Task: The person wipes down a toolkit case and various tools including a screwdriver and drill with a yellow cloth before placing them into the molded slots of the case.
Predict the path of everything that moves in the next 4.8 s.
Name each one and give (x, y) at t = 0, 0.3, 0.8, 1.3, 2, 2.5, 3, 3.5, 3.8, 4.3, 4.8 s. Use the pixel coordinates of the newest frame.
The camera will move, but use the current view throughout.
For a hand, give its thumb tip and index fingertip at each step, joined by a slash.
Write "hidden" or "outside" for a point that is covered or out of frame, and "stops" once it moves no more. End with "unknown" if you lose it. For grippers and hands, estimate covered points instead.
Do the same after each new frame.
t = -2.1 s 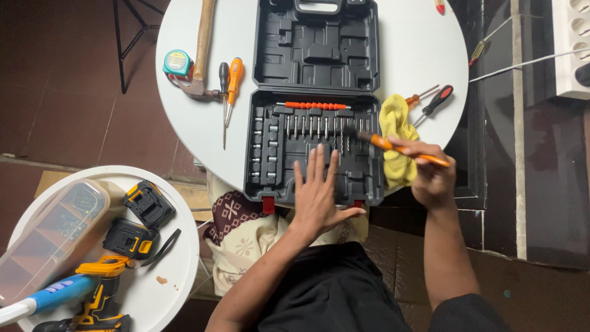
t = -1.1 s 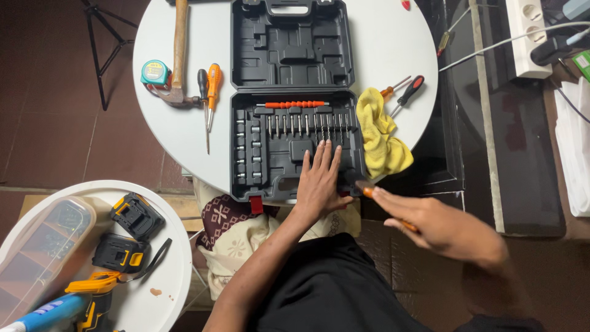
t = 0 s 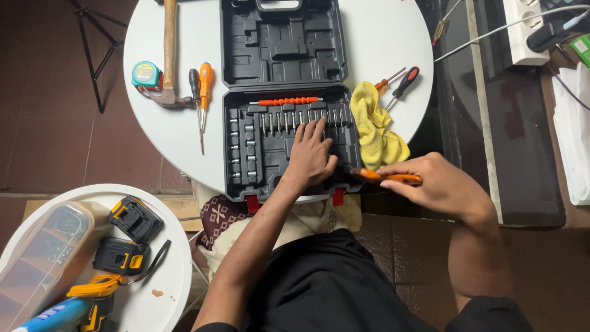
orange-handled paintbrush: (385, 177) (374, 129) (361, 119) (359, 128) (268, 105) (187, 120) (184, 121) (185, 131) stops
left hand: (333, 158)/(325, 145) (332, 157)/(327, 136) (334, 154)/(326, 137) (330, 152)/(322, 130) (264, 147)/(249, 129) (217, 153)/(195, 143) (219, 151)/(192, 140) (174, 169)/(161, 159) (166, 203)/(153, 187) (176, 219)/(152, 193) (164, 254)/(138, 243)
right hand: (384, 187)/(378, 172) (378, 144)/(378, 128) (360, 127)/(352, 120) (361, 136)/(357, 124) (291, 89)/(294, 73) (202, 121)/(206, 92) (191, 130)/(204, 105) (143, 175)/(144, 143) (151, 205)/(139, 188) (168, 225)/(149, 208) (165, 259)/(134, 250)

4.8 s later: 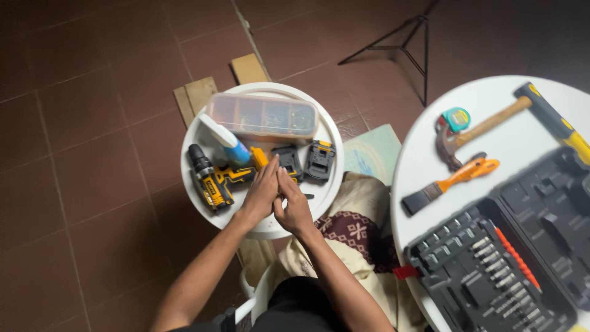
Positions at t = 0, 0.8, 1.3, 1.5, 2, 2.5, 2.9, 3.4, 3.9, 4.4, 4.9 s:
yellow and black cordless drill: (224, 177) (224, 177) (229, 163) (230, 163) (228, 178) (270, 221) (346, 235) (530, 305) outside outside outside
left hand: (278, 188)/(281, 163) (253, 202)/(229, 173) (245, 202)/(232, 178) (240, 203)/(232, 181) (238, 222)/(196, 209) (245, 220)/(236, 215) (286, 220)/(297, 197) (379, 216)/(442, 213) outside/(473, 273) (428, 309)/(476, 276) (429, 301)/(473, 277)
right hand: (281, 197)/(281, 169) (259, 186)/(247, 168) (253, 185)/(241, 166) (254, 184)/(237, 161) (249, 197)/(235, 174) (278, 238)/(274, 220) (310, 236)/(327, 202) (397, 259)/(413, 234) (465, 288)/(472, 291) (464, 311)/(459, 300) (456, 311)/(448, 295)

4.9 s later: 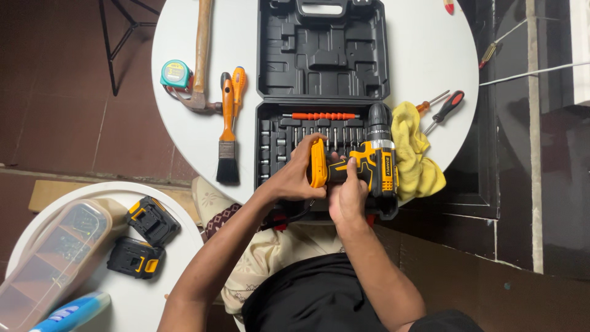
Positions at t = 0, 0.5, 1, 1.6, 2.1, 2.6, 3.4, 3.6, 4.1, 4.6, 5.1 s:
left hand: (322, 191)/(324, 139) (319, 189)/(319, 139) (314, 186)/(314, 136) (315, 185)/(317, 136) (317, 185)/(317, 143) (317, 191)/(316, 142) (321, 185)/(313, 144) (319, 182)/(310, 136) (320, 184)/(309, 139) (323, 202)/(293, 143) (296, 186)/(300, 187)
right hand: (354, 161)/(343, 157) (361, 195)/(356, 178) (400, 169)/(399, 156) (381, 172)/(394, 146) (385, 172)/(395, 146) (395, 159)/(394, 146) (395, 155)/(392, 145) (405, 154)/(392, 144) (397, 159)/(391, 143) (390, 161)/(391, 146) (392, 163)/(393, 148)

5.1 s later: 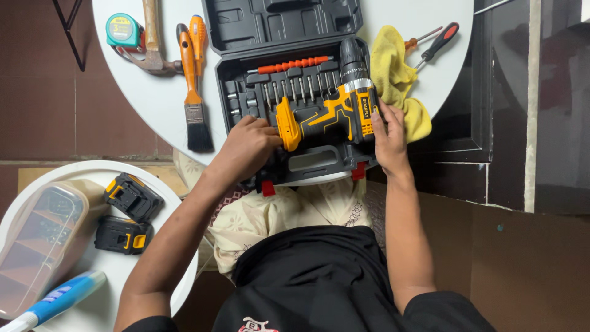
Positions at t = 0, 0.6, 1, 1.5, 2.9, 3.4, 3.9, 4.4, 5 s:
yellow and black cordless drill: (336, 113) (337, 110) (335, 113) (331, 112) (303, 136) stops
black and yellow battery pack: (123, 235) (123, 235) (123, 235) (123, 235) (123, 235) (123, 235) (134, 235) (113, 244) (181, 179)
left hand: (272, 146)/(276, 146) (275, 87)/(278, 91) (253, 92)/(275, 76) (274, 127)/(276, 119) (125, 216)/(120, 207) (163, 236)/(98, 244) (169, 235)/(112, 230) (154, 245)/(77, 235) (224, 201)/(190, 155)
right hand: (375, 114)/(377, 98) (375, 112)/(378, 97) (394, 109)/(390, 100) (288, 141)/(292, 108) (131, 221)/(111, 212) (156, 239)/(142, 228) (174, 244)/(165, 233) (151, 267)/(118, 228) (191, 224)/(186, 176)

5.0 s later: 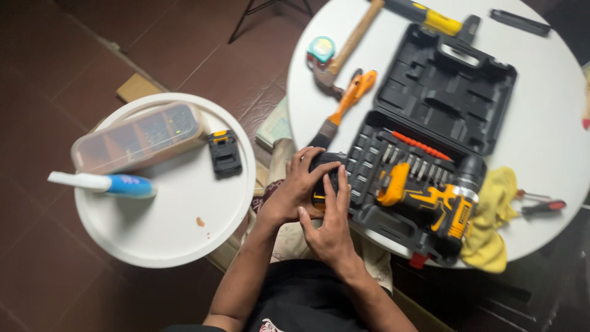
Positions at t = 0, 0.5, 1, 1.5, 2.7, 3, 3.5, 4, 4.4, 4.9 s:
black and yellow battery pack: (326, 175) (359, 186) stops
black and yellow battery pack: (224, 153) (224, 153) (224, 153) (224, 153) (224, 153) (224, 155) (227, 157) (230, 160) (252, 154) (312, 137)
left hand: (326, 211)/(337, 163) (339, 207)/(369, 171) (346, 205)/(364, 170) (346, 205)/(360, 168) (253, 170)/(247, 155) (237, 167)/(204, 157) (247, 163)/(217, 147) (242, 170)/(214, 152) (260, 171)/(240, 140) (316, 151)/(300, 117)
right hand: (300, 211)/(326, 175) (331, 208)/(358, 182) (333, 217)/(350, 190) (349, 212)/(347, 194) (277, 193)/(272, 168) (266, 189)/(263, 162) (254, 199)/(252, 173) (251, 201)/(251, 168) (265, 195)/(271, 150) (306, 185)/(334, 144)

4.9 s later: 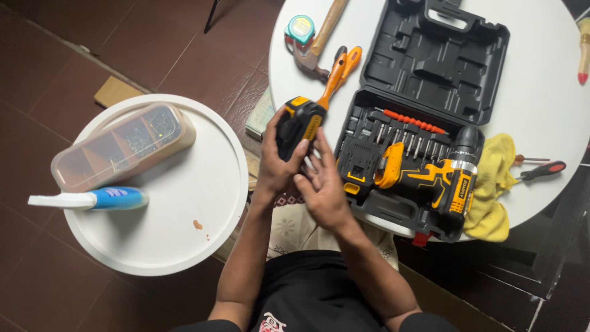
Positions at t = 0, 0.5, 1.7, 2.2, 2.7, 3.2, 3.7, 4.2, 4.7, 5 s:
black and yellow battery pack: (299, 126) (402, 125) (409, 118) (421, 112) stops
yellow cloth: (491, 188) (491, 188) (491, 188) (491, 188) (491, 188) (491, 188) (491, 188) (485, 172) (494, 141) (459, 127)
left hand: (304, 141)/(283, 107) (387, 148)/(409, 105) (384, 139)/(388, 103) (387, 137)/(389, 100) (359, 168)/(340, 132) (353, 151)/(345, 121) (343, 152)/(348, 126) (361, 144)/(362, 115) (391, 180)/(399, 151) (373, 164)/(388, 143)
right hand: (299, 178)/(322, 131) (400, 151)/(424, 85) (406, 149)/(429, 99) (428, 150)/(459, 107) (491, 177)/(486, 161) (463, 173)/(473, 156) (457, 180)/(465, 158) (471, 186)/(486, 176) (505, 153)/(530, 131) (457, 147)/(455, 130)

